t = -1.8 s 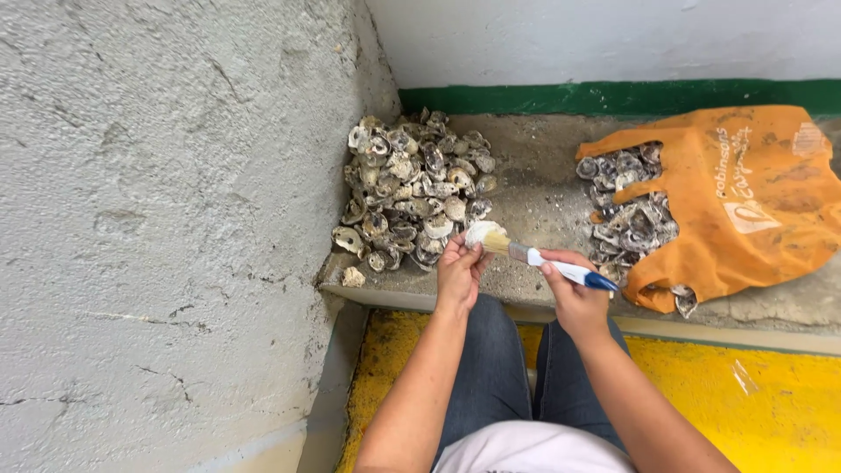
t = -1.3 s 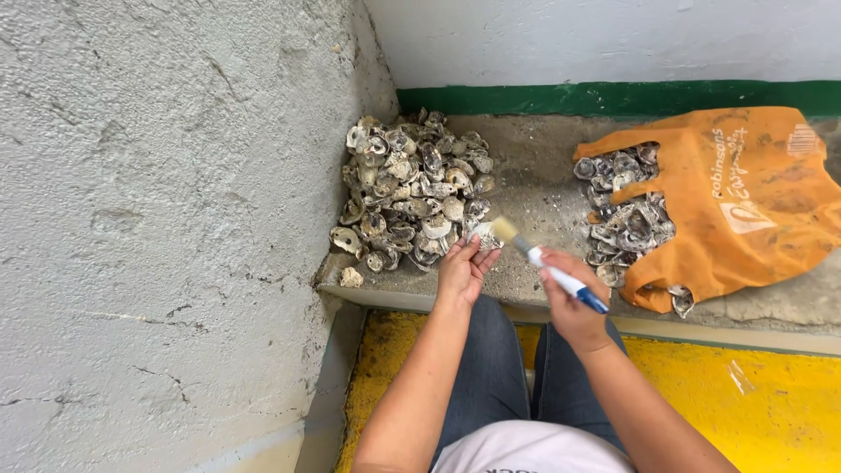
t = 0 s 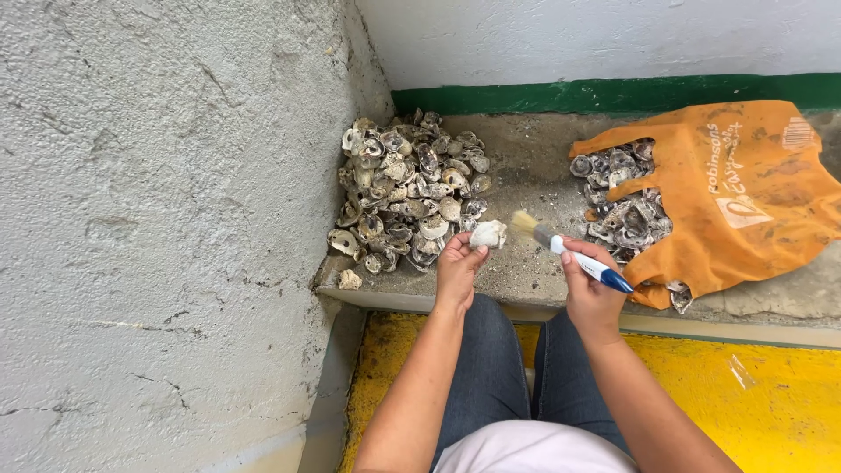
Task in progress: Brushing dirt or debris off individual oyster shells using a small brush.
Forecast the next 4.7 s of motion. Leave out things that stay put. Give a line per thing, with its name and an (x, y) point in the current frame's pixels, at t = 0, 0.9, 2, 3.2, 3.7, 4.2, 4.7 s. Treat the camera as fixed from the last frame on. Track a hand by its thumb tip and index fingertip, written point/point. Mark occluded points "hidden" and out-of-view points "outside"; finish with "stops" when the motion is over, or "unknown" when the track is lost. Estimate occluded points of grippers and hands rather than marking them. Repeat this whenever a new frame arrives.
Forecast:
small brush with white and blue handle: (569, 252) (563, 256) (569, 245) (534, 269) (531, 277) (535, 269) (546, 256)
white oyster shell with dark spot: (488, 235) (485, 236) (492, 240) (482, 256) (485, 258) (488, 255) (491, 245)
left hand: (483, 245)/(479, 235) (476, 237)/(472, 233) (483, 246)/(481, 235) (472, 232)/(497, 225) (473, 231)/(502, 236) (477, 233)/(504, 240) (476, 242)/(490, 220)
right hand: (565, 255)/(566, 246) (557, 260)/(559, 249) (567, 247)/(566, 241) (529, 274)/(528, 265) (525, 280)/(525, 271) (527, 273)/(528, 262) (538, 260)/(540, 250)

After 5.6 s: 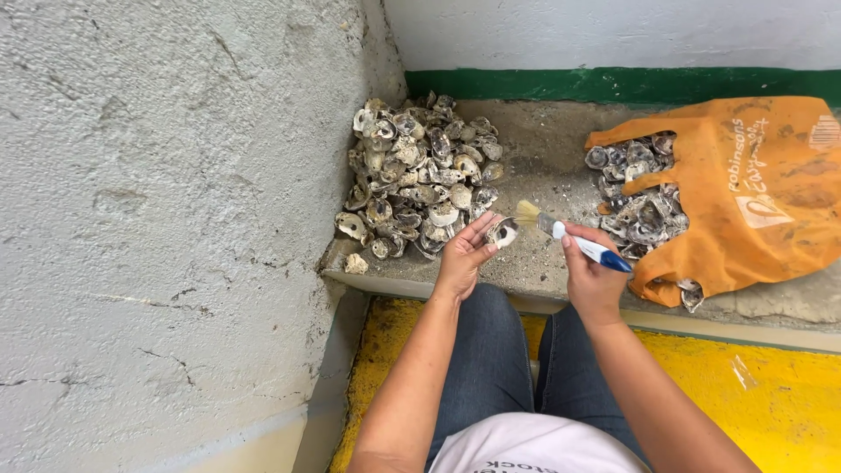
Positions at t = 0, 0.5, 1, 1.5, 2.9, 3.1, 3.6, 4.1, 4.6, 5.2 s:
small brush with white and blue handle: (570, 236) (542, 250) (546, 255) (555, 247) (563, 242) (565, 235) (564, 236) (569, 251) (575, 249) (547, 253)
left hand: (498, 248)/(492, 212) (489, 235)/(490, 215) (488, 235)/(486, 213) (488, 230)/(487, 215) (495, 233)/(496, 228) (493, 234)/(496, 229) (489, 236)/(494, 228) (476, 222)/(487, 227) (476, 224)/(486, 231) (497, 243)/(493, 230)
right hand: (564, 240)/(567, 231) (538, 257)/(537, 247) (539, 262)/(540, 250) (546, 252)/(547, 241) (557, 245)/(558, 238) (562, 238)/(562, 232) (563, 236)/(565, 230) (563, 254)/(563, 247) (569, 253)/(570, 245) (543, 261)/(541, 251)

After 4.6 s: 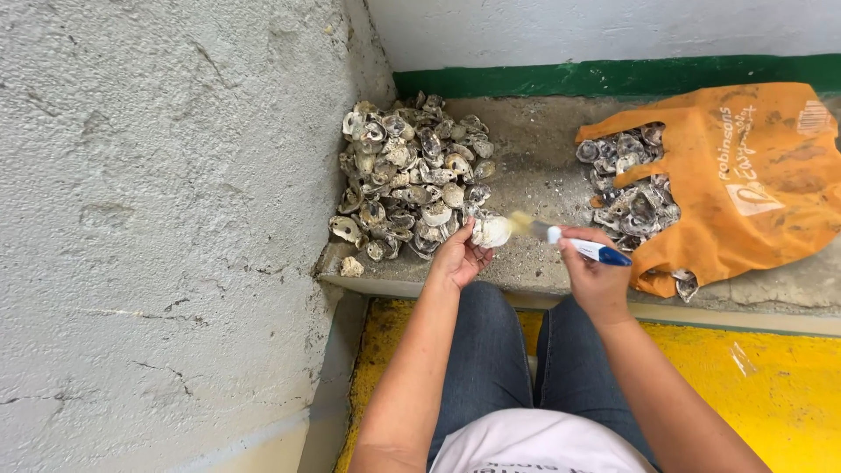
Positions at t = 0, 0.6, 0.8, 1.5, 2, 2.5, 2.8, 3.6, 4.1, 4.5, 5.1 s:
small brush with white and blue handle: (566, 239) (539, 245) (555, 240) (542, 248) (566, 235) (553, 241) (563, 236) (543, 243) (593, 285) (574, 295) (561, 334)
white oyster shell with dark spot: (491, 231) (488, 228) (488, 229) (486, 228) (486, 228) (487, 226) (492, 225) (487, 237) (412, 153) hidden hidden
small round gray-purple oyster shell: (587, 150) (587, 150) (587, 150) (587, 150) (587, 150) (587, 150) (587, 150) (587, 150) (587, 150) (587, 150) (562, 177)
left hand: (469, 219)/(480, 226) (490, 237)/(485, 225) (489, 244)/(486, 229) (491, 242)/(487, 231) (494, 238)/(481, 226) (480, 226)/(478, 212) (483, 229)/(477, 215) (491, 255)/(494, 209) (423, 153)/(399, 144) (488, 128)/(488, 124) (569, 173)/(576, 163)
right hand: (561, 244)/(561, 236) (535, 253)/(533, 243) (549, 244)/(550, 236) (536, 254)/(535, 247) (561, 236)/(561, 233) (552, 247)/(554, 237) (554, 241)/(557, 233) (539, 247)/(538, 241) (594, 283)/(595, 279) (572, 296)/(573, 292) (554, 328)/(556, 322)

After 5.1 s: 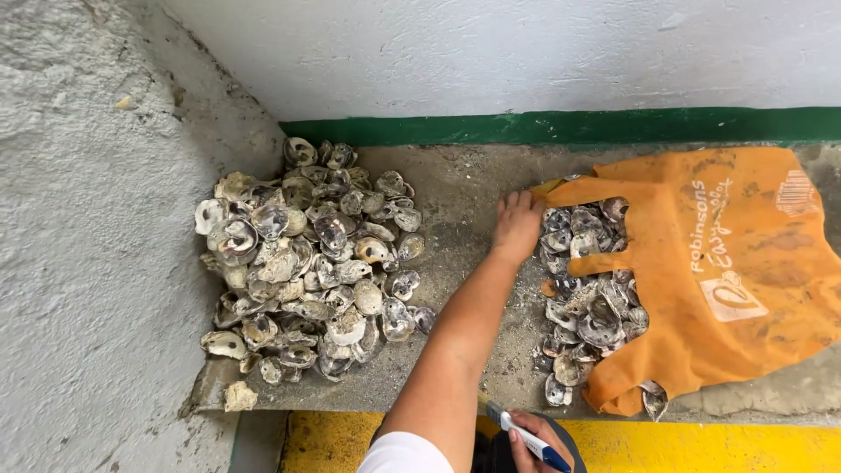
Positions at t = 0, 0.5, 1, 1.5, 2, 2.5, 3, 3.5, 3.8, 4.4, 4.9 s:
small brush with white and blue handle: (522, 435) (579, 391) (550, 417) (533, 444) (539, 440) (514, 423) (511, 413) (503, 431) (513, 419) (509, 406) (507, 424)
small round gray-purple oyster shell: (519, 254) (495, 282) (484, 394) (476, 387) (469, 398) (468, 390) (467, 384) (468, 389) stops
left hand: (530, 221)/(539, 207) (491, 285)/(488, 251) (489, 380)/(486, 336) (477, 377)/(468, 332) (475, 387)/(470, 344) (478, 382)/(466, 342) (475, 378)/(463, 339) (479, 380)/(467, 340) (477, 380)/(465, 340) (476, 380)/(464, 341) (476, 384)/(457, 339)
right hand: (515, 427)/(516, 418) (574, 395)/(577, 384) (542, 427)/(541, 414) (533, 448)/(533, 435) (533, 447)/(532, 431) (507, 432)/(506, 418) (504, 422)/(504, 412) (504, 433)/(503, 423) (509, 426)/(510, 415) (504, 417)/(504, 406) (503, 433)/(502, 419)

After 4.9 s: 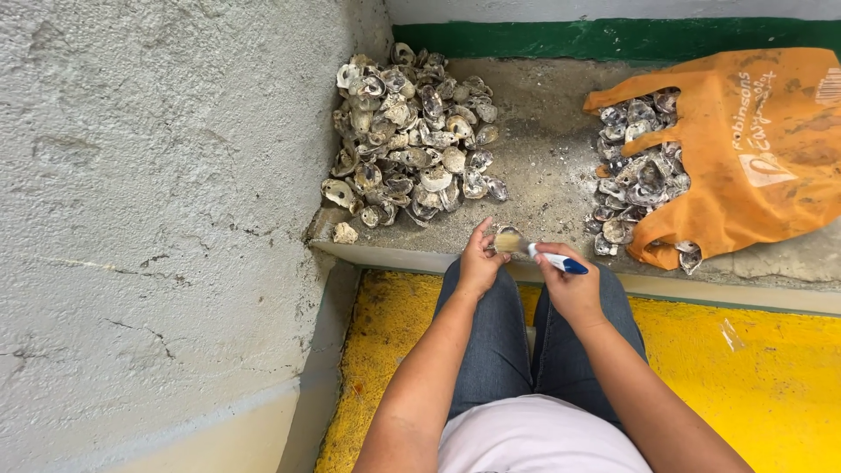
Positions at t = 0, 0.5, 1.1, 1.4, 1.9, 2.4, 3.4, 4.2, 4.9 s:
small brush with white and blue handle: (540, 254) (549, 243) (575, 232) (574, 228) (556, 241) (547, 245) (572, 232) (536, 236) (561, 231)
small round gray-purple oyster shell: (506, 240) (508, 230) (510, 215) (502, 226) (505, 236) (503, 230) (492, 215) (483, 222) (482, 221)
left hand: (509, 255)/(494, 216) (509, 245)/(501, 214) (510, 235)/(503, 208) (498, 235)/(493, 221) (503, 247)/(501, 236) (500, 244)/(497, 234) (477, 213)/(488, 210) (484, 227)/(490, 214) (484, 232)/(479, 217)
right hand: (536, 260)/(536, 250) (549, 246)/(550, 236) (574, 229)/(571, 220) (567, 227)/(570, 216) (547, 251)/(546, 238) (546, 250)/(547, 241) (560, 239)/(561, 228) (529, 243)/(529, 234) (548, 233)/(548, 225)

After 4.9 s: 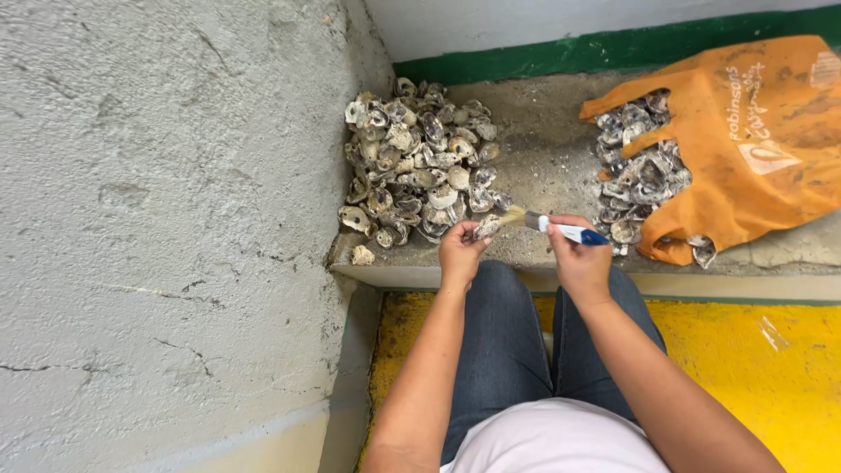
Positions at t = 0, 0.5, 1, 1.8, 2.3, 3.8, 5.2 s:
small brush with white and blue handle: (555, 227) (536, 236) (554, 230) (540, 233) (551, 233) (546, 220) (549, 224)

